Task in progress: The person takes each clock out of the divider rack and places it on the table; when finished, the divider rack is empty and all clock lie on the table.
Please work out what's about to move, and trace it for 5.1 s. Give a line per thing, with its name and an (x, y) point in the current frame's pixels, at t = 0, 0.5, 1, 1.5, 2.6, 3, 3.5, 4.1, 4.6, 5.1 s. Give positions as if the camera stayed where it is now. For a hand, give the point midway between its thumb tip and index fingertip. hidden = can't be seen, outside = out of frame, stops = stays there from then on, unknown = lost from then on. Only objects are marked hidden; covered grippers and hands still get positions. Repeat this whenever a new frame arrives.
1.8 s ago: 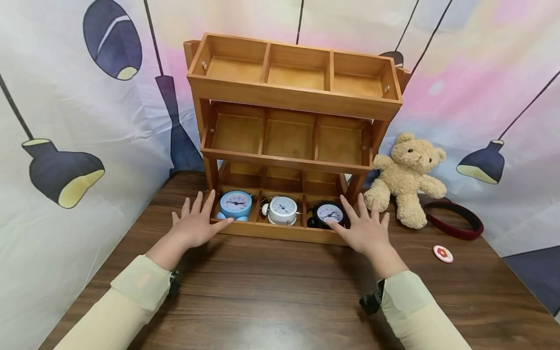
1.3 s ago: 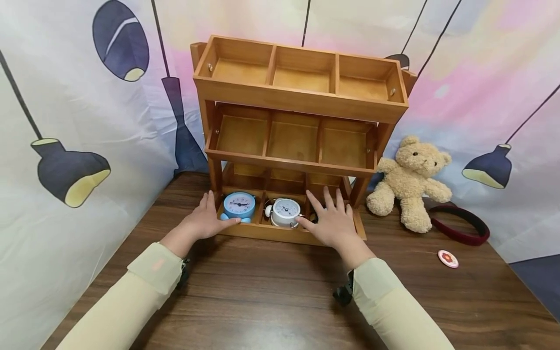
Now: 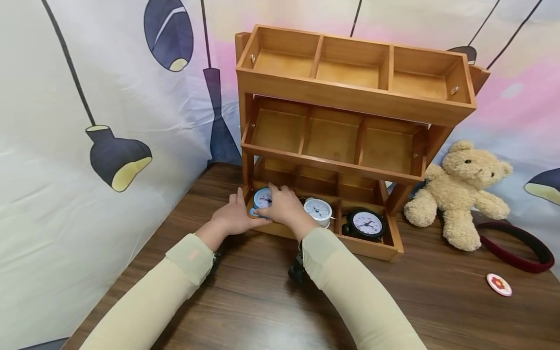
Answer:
blue alarm clock: (263, 201) (261, 201) (263, 198) (269, 188) (264, 257) (258, 262) stops
right hand: (253, 197) (251, 197) (255, 193) (262, 180) (251, 245) (245, 254) (242, 256) (238, 252) (278, 216) (306, 204)

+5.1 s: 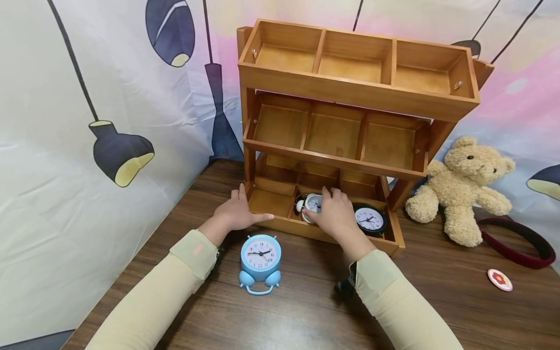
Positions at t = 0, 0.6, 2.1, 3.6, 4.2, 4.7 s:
white alarm clock: (315, 207) (315, 207) (316, 203) (326, 245) (323, 266) (325, 268)
right hand: (308, 200) (309, 204) (309, 200) (318, 244) (314, 265) (316, 267)

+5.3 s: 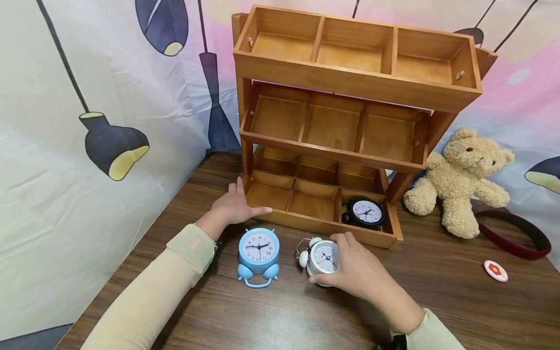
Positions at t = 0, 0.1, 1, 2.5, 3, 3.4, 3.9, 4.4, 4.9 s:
black alarm clock: (366, 214) (366, 214) (363, 212) (368, 206) (377, 215) (388, 239) (397, 263) (403, 272) (405, 272)
right hand: (315, 259) (316, 251) (355, 204) (357, 199) (361, 205) (368, 230) (380, 256) (386, 267) (388, 266)

